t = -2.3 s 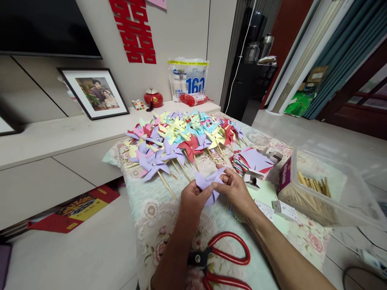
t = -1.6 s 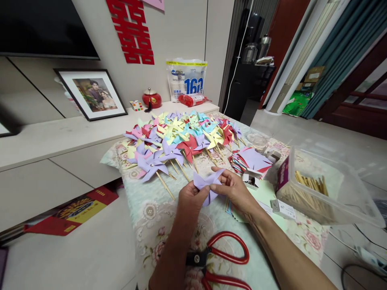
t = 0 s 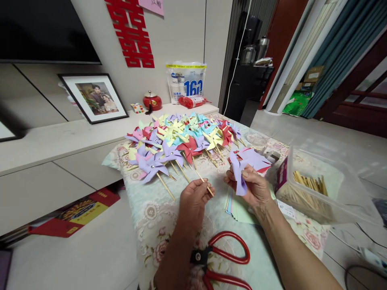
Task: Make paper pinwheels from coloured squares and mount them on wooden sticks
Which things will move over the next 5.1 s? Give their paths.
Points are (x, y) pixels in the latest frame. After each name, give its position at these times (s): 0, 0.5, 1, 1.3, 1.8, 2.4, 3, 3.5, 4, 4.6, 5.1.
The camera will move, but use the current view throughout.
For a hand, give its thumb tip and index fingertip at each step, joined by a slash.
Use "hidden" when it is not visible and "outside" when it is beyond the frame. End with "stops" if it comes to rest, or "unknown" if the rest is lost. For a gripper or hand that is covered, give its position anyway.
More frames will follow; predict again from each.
purple paper pinwheel: (238, 173) (229, 189) (225, 189) (222, 187) (220, 192) (216, 197) (221, 199) stops
wooden stick: (204, 183) (204, 184) (205, 179) (205, 180) (206, 181) (208, 183) (213, 186) (214, 186) (214, 188) hidden hidden
left hand: (209, 183)/(207, 182) (204, 184)/(201, 185) (203, 181)/(199, 177) (210, 190)/(218, 184) (206, 184)/(207, 179) (210, 185)/(209, 181) (211, 188)/(214, 187) (213, 189)/(213, 186) (214, 190)/(215, 190) (210, 192)/(216, 191) (210, 192)/(215, 193)
right hand: (240, 173)/(236, 163) (232, 186)/(224, 175) (228, 187)/(221, 177) (226, 186)/(220, 175) (226, 190)/(224, 180) (222, 191)/(216, 193) (225, 192)/(214, 191) (225, 193)/(215, 192) (225, 193)/(215, 191) (226, 192)/(212, 191) (225, 196)/(214, 192)

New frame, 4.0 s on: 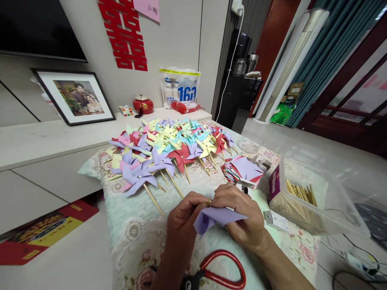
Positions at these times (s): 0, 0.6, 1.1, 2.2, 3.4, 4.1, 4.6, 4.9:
purple paper pinwheel: (217, 217) (217, 219) (218, 217) (217, 216) (211, 207) (211, 201) (205, 199) (204, 199)
left hand: (209, 206)/(209, 206) (204, 208)/(211, 207) (204, 208)/(210, 209) (203, 211)/(210, 209) (196, 203)/(209, 207) (214, 209)/(211, 203) (210, 203)/(206, 194) (209, 204)/(206, 196)
right hand: (221, 209)/(210, 209) (222, 209)/(207, 209) (222, 214)/(209, 209) (221, 213)/(209, 207) (214, 204)/(216, 204) (212, 205)/(211, 204) unknown

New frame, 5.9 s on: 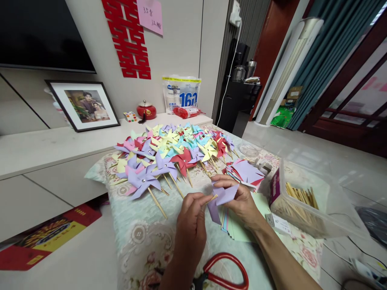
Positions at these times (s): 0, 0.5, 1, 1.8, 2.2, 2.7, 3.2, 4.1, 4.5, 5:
purple paper pinwheel: (220, 199) (220, 199) (215, 200) (219, 203) (218, 205) (218, 205) (217, 197) (210, 206) (206, 204) (191, 198)
wooden stick: (212, 199) (212, 199) (210, 201) (208, 203) (208, 201) (202, 200) (200, 201) hidden hidden (198, 221)
left hand: (202, 208)/(213, 197) (200, 208)/(212, 198) (203, 206)/(214, 199) (202, 208)/(212, 200) (202, 205)/(210, 200) (203, 204)/(203, 199) (201, 204)/(200, 198) (217, 208)/(215, 200) (210, 206)/(206, 199) (194, 197)/(189, 195)
right hand: (217, 200)/(216, 186) (216, 200)/(215, 192) (216, 200)/(216, 194) (213, 199)/(215, 202) (214, 199)/(214, 205) (214, 199)/(216, 204) (220, 197)/(223, 192) (213, 212)/(213, 199) (211, 208)/(210, 197) (205, 215)/(205, 218)

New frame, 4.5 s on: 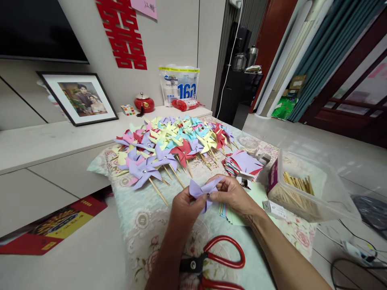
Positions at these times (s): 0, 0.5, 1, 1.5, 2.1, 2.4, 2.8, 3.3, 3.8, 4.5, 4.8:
purple paper pinwheel: (205, 192) (190, 186) (195, 187) (195, 186) (195, 186) (196, 186) (207, 170) (202, 176) (206, 179) (217, 188) (211, 212)
wooden stick: hidden (198, 208) (292, 162) hidden hidden hidden hidden hidden hidden hidden hidden
wooden stick: hidden hidden hidden hidden (300, 183) (332, 181) (275, 187) (209, 194) (207, 191) (203, 187) (199, 191)
left hand: (209, 193)/(205, 187) (193, 185)/(189, 183) (199, 186)/(195, 179) (199, 186)/(196, 178) (199, 186)/(197, 177) (200, 186)/(197, 180) (210, 172)/(206, 160) (203, 176)/(199, 174) (211, 179)/(204, 174) (178, 172)/(195, 172) (179, 172)/(198, 178)
right hand: (209, 195)/(209, 185) (204, 202)/(204, 205) (302, 167)/(295, 162) (292, 190)/(293, 191) (296, 186)/(302, 186) (315, 180)/(308, 177) (210, 184)/(212, 186) (198, 184)/(197, 184) (209, 183)/(209, 179) (219, 188)/(218, 184) (214, 214)/(209, 207)

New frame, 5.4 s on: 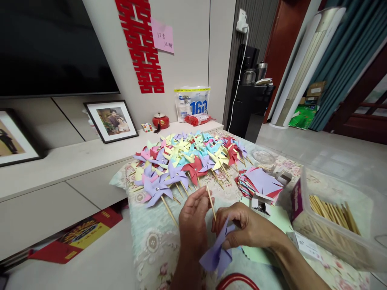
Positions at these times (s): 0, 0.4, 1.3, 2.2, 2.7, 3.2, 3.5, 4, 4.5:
purple paper pinwheel: (219, 248) (216, 251) (223, 242) (231, 251) (337, 214) (358, 209) (356, 201) (245, 213) (230, 215)
wooden stick: (212, 205) (211, 212) (196, 198) (221, 212) (334, 184) hidden hidden hidden hidden
left hand: (208, 195)/(204, 191) (211, 199)/(208, 198) (188, 193)/(185, 193) (222, 207)/(221, 205) (224, 205)/(224, 200) (227, 209)/(227, 206) (229, 211)/(229, 208) (229, 218)/(235, 209) (237, 217)/(234, 208)
right hand: (222, 252)/(218, 242) (218, 256)/(214, 250) (225, 245)/(219, 235) (234, 256)/(227, 244) (336, 211)/(334, 214) (356, 204)/(369, 211) (355, 202)/(359, 204) (244, 216)/(248, 213) (228, 218)/(236, 219)

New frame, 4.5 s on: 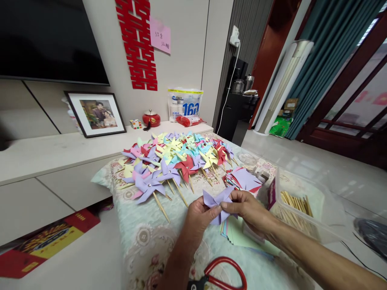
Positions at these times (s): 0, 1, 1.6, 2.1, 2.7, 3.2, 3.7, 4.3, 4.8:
purple paper pinwheel: (219, 205) (214, 205) (208, 199) (189, 188) (201, 193) (209, 194) (222, 188) (233, 193) (222, 204)
wooden stick: hidden hidden hidden (226, 209) (197, 234) (197, 234) (192, 212) (207, 182) (208, 189)
wooden stick: hidden hidden hidden (230, 215) (203, 226) stops
left hand: (224, 206)/(222, 200) (217, 202)/(215, 195) (211, 197)/(207, 190) (192, 189)/(186, 183) (202, 192)/(198, 186) (203, 196)/(200, 194) (189, 222)/(190, 218) (209, 185)/(207, 186) (209, 191)/(207, 190)

